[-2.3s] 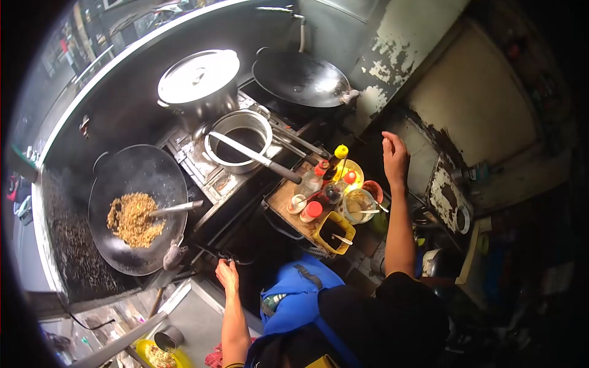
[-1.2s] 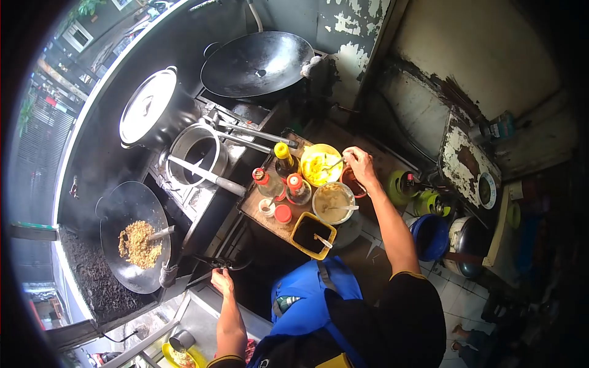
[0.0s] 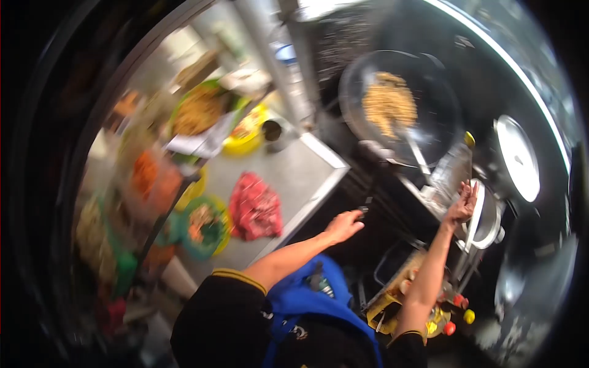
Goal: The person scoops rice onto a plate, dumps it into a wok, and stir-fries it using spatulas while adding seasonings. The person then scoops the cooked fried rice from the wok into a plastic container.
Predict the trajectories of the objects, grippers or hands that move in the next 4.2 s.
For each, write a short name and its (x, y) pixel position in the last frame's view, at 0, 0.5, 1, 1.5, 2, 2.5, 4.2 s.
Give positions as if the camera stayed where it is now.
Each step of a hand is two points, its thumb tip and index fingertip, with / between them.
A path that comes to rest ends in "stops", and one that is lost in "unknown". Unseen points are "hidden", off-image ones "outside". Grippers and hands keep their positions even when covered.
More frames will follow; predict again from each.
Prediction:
small metal spoon: (469, 161) (442, 159) (540, 280) (438, 340) hidden hidden hidden
left hand: (362, 225)/(361, 214) (310, 261)/(308, 254) (346, 269)/(347, 261) (353, 281)/(356, 272) (310, 276)/(314, 264) (232, 302)/(233, 295) (199, 260)/(200, 258)
right hand: (469, 187)/(475, 181) (442, 179)/(444, 171) (537, 308)/(540, 303) (438, 354)/(446, 353) (474, 289)/(479, 279) unknown

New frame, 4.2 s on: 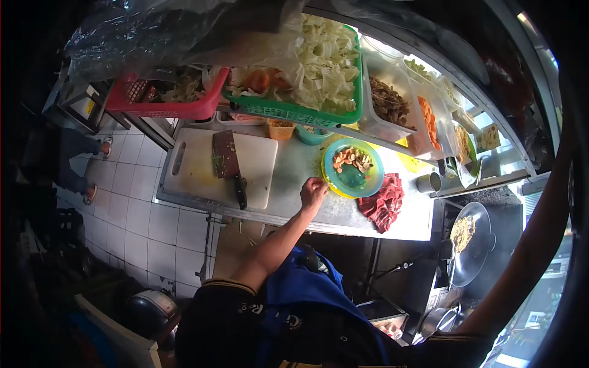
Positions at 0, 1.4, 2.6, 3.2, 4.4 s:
long metal wok spatula: hidden (456, 263) (466, 243) (468, 262) (476, 259)
clear rectangular plastic container: hidden (423, 226) (431, 226) (432, 223) (438, 229)
left hand: (325, 182)/(322, 181) (422, 230)/(414, 217) (431, 223)/(423, 213) (432, 221)/(426, 215) (435, 232)/(430, 220)

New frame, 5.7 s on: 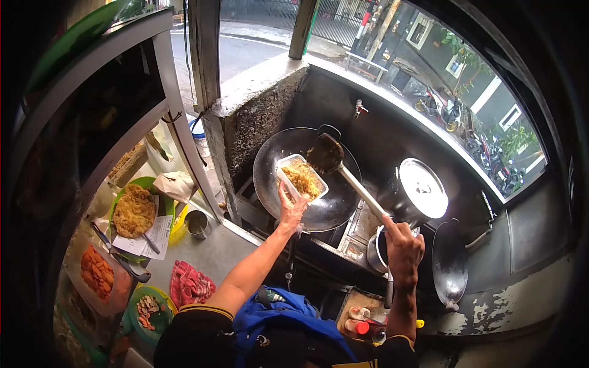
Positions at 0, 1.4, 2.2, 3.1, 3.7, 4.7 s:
long metal wok spatula: (354, 184) (335, 197) (340, 188) (311, 181) (333, 212) (344, 200)
clear rectangular plastic container: (301, 178) (284, 186) (287, 190) (206, 271) (204, 269) (256, 231)
left hand: (308, 196)/(285, 182) (288, 206)/(266, 190) (284, 209)/(269, 196) (211, 289)/(201, 281) (208, 294)/(204, 292) (253, 253)/(251, 256)
right hand: (391, 232)/(389, 218) (375, 243)/(377, 225) (377, 237)/(381, 218) (330, 197)/(326, 202) (364, 205)/(363, 200) (382, 240)/(385, 226)

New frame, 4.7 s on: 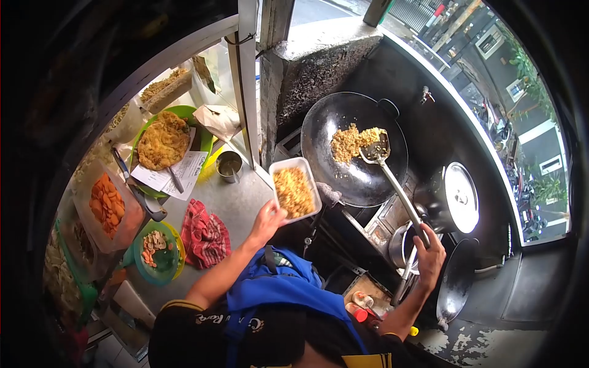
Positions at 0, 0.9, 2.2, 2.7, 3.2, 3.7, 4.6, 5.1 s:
long metal wok spatula: (395, 184) (398, 174) (390, 237) (382, 365) outside outside outside outside
clear rectangular plastic container: (294, 190) (322, 168) (243, 252) hidden hidden hidden hidden hidden
left hand: (284, 211)/(281, 214) (316, 189)/(310, 190) (318, 281)/(325, 271) outside outside outside outside outside
right hand: (418, 238)/(426, 225) (417, 249)/(430, 228) (367, 290)/(377, 285) outside outside outside (47, 233)/(45, 223) (52, 209)/(54, 204)

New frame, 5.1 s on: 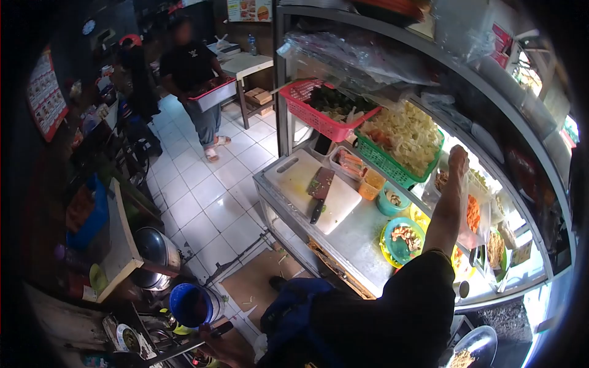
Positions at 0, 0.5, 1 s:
long metal wok spatula: (170, 354) (165, 343) outside
left hand: (204, 333)/(200, 328) (203, 331)/(198, 325) (206, 363)/(199, 361)
right hand: (453, 150)/(454, 150) (364, 155)/(358, 152) (254, 235)/(250, 223)

